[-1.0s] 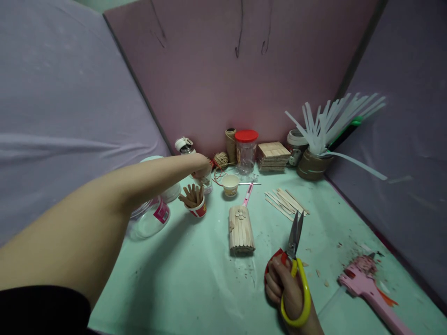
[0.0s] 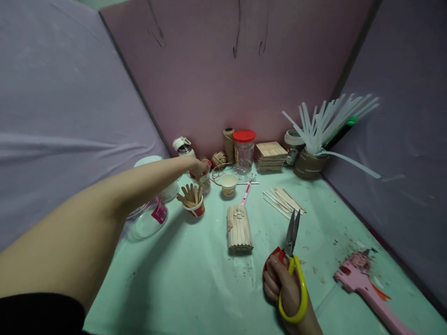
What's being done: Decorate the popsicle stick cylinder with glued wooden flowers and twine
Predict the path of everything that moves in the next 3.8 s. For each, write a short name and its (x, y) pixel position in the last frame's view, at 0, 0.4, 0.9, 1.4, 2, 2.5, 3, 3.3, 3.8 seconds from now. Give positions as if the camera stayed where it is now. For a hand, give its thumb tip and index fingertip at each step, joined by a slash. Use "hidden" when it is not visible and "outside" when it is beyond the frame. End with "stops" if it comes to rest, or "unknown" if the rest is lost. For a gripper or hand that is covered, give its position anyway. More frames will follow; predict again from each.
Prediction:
scissors with red and yellow handles: (288, 256) (288, 257) (282, 263) (275, 261) stops
clear plastic jar: (244, 154) (244, 154) (244, 154) (244, 154) (243, 153) (258, 132) (253, 132) (255, 124) (258, 133)
red plastic lid: (244, 135) (244, 135) (244, 135) (244, 135) (240, 130) (281, 115) (264, 118) (275, 111) (278, 122)
left hand: (209, 180)/(210, 177) (205, 180)/(205, 178) (194, 168)/(200, 166) (195, 172)/(201, 172) (223, 163)/(218, 141) (268, 139)/(256, 115) (260, 146)/(251, 113) (258, 139)/(257, 102) (256, 147)/(255, 116)
right hand: (269, 252)/(279, 272) (272, 265)/(283, 277) (288, 286)/(285, 276) (267, 210)/(273, 197) (234, 132)/(246, 122) (259, 107)/(278, 103) (263, 138)/(246, 113) (271, 126)/(256, 117) (257, 125)/(268, 117)

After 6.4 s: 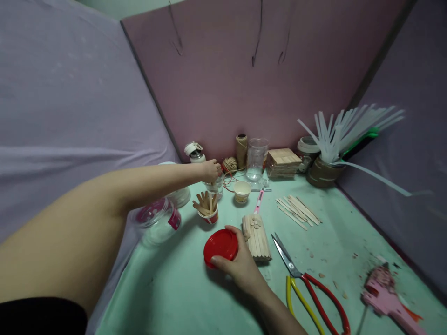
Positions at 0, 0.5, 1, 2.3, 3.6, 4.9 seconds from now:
red plastic lid: (221, 248) (224, 245) (229, 213) (206, 251) (202, 259) (202, 256)
bunch of trimmed wooden sticks: (215, 179) (213, 176) (207, 179) (203, 248) (204, 260) (202, 255)
left hand: (210, 178)/(211, 180) (207, 173)/(207, 175) (199, 174)/(200, 176) (192, 253)/(196, 248) (197, 257)/(195, 260) (206, 177)/(204, 177)
right hand: (214, 258)/(226, 229) (215, 256)/(228, 226) (219, 219)/(235, 198) (194, 274)/(213, 238) (211, 278)/(209, 256) (252, 295)/(247, 295)

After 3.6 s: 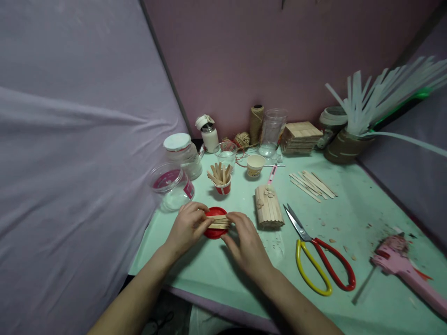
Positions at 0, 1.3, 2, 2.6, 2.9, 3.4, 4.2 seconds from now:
scissors with red and yellow handles: (306, 238) (306, 238) (306, 236) (345, 256) (362, 280) (336, 279) (332, 275)
single popsicle stick: hidden (222, 161) (288, 245) (301, 262) (316, 252) (317, 251) (313, 251)
left hand: (211, 218)/(210, 221) (221, 144)/(218, 144) (303, 234)/(292, 223) (313, 245)/(302, 237) (329, 238)/(315, 235) (333, 240)/(322, 236) (330, 241)/(316, 240)
right hand: (225, 235)/(223, 217) (265, 247)/(260, 246) (310, 257)/(314, 246) (338, 267)/(336, 267) (348, 293)/(342, 291) (321, 294)/(333, 296) (317, 293)/(330, 293)

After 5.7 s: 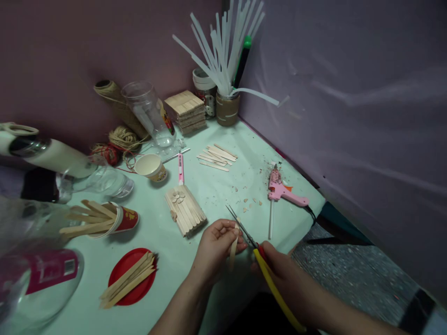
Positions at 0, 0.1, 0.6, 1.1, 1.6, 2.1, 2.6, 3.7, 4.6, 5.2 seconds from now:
scissors with red and yellow handles: (255, 248) (254, 248) (253, 246) (255, 244) (273, 222) (276, 213) (259, 227) (258, 247) stops
single popsicle stick: (234, 247) (234, 248) (233, 249) (234, 246) (239, 235) (259, 243) (256, 253) (236, 242) (237, 244) (236, 247)
left hand: (244, 228)/(237, 229) (245, 228)/(237, 229) (246, 228)/(237, 227) (246, 225)/(237, 224) (231, 219)/(225, 221) (246, 234)/(245, 227) (257, 256)/(261, 259) (242, 230)/(239, 226) (244, 232)/(242, 233) (245, 234)/(245, 234)
right hand: (250, 262)/(258, 266) (250, 262)/(259, 268) (244, 260)/(259, 268) (249, 254)/(259, 264) (253, 250)/(259, 242) (272, 242)/(279, 234) (262, 247)/(268, 242) (260, 288)/(263, 263) (255, 284)/(262, 266) (251, 265)/(261, 269)

